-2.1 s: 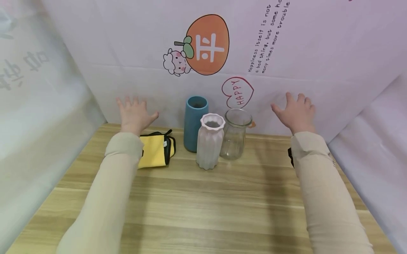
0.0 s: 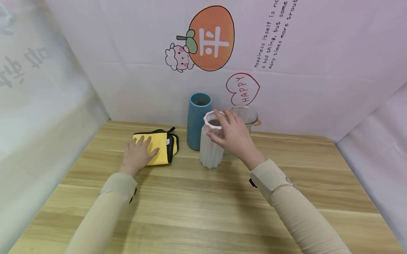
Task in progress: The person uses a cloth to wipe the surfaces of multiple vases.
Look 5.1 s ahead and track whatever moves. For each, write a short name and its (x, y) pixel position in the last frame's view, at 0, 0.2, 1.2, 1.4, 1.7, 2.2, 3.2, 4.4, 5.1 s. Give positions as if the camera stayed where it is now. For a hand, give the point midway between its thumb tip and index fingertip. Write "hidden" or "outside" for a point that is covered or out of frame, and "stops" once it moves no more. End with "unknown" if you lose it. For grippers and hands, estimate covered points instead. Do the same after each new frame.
yellow cloth with black trim: (155, 147) (155, 147) (156, 148) (156, 149) (156, 151) (157, 153) (157, 155) (167, 138) (177, 130)
left hand: (158, 143) (161, 142) (165, 149) (165, 150) (166, 153) (167, 157) (168, 158) (169, 143) (180, 136)

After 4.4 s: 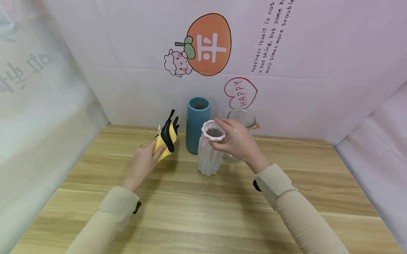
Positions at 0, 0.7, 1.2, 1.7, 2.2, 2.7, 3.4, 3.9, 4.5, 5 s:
yellow cloth with black trim: (165, 141) (176, 133) (183, 135) (194, 142) (200, 148) (200, 157) (202, 155) (201, 154) (203, 157) (203, 158)
white ribbed vase: (211, 150) (212, 152) (212, 152) (211, 152) (214, 152) (216, 152) (217, 152) stops
left hand: (168, 146) (179, 140) (186, 140) (201, 134) (209, 135) (208, 149) (209, 143) (210, 146) (210, 145) (215, 148)

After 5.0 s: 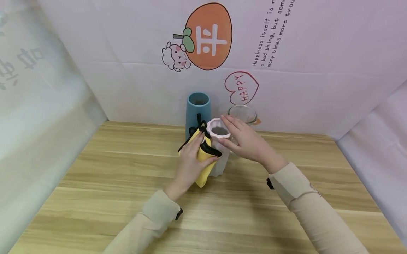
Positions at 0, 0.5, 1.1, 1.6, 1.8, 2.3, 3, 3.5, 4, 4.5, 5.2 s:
yellow cloth with black trim: (203, 156) (199, 158) (201, 154) (201, 154) (200, 151) (199, 154) (197, 165) (199, 155) (199, 156) (192, 161) (194, 158)
left hand: (215, 146) (212, 149) (213, 142) (213, 141) (213, 139) (211, 140) (209, 152) (209, 137) (207, 144) (203, 154) (204, 147)

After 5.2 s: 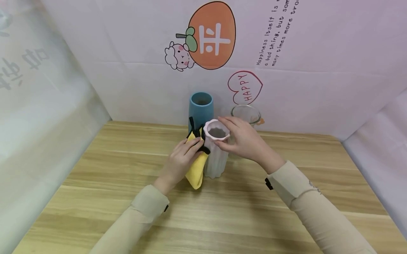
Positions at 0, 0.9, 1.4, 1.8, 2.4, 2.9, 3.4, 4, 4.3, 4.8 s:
left hand: (206, 148) (203, 143) (209, 150) (208, 144) (204, 146) (206, 139) (203, 149) (205, 145) (204, 150) (203, 143)

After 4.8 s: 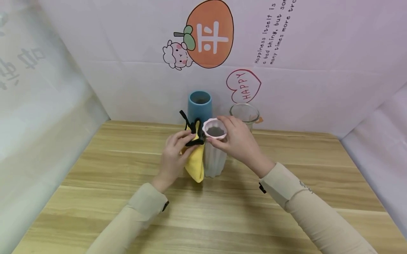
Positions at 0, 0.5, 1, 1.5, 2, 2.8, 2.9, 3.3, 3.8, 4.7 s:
yellow cloth with black trim: (194, 152) (197, 154) (195, 159) (191, 157) (190, 151) (188, 153) (188, 151) (186, 156) (185, 150) (189, 153)
left hand: (201, 142) (206, 146) (203, 150) (201, 147) (201, 142) (198, 145) (199, 143) (197, 147) (192, 140) (197, 147)

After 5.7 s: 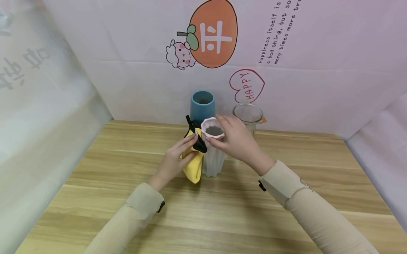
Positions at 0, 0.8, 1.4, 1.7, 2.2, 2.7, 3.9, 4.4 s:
yellow cloth with black trim: (193, 154) (190, 153) (193, 153) (191, 158) (193, 149) (196, 150) (195, 152) (187, 161)

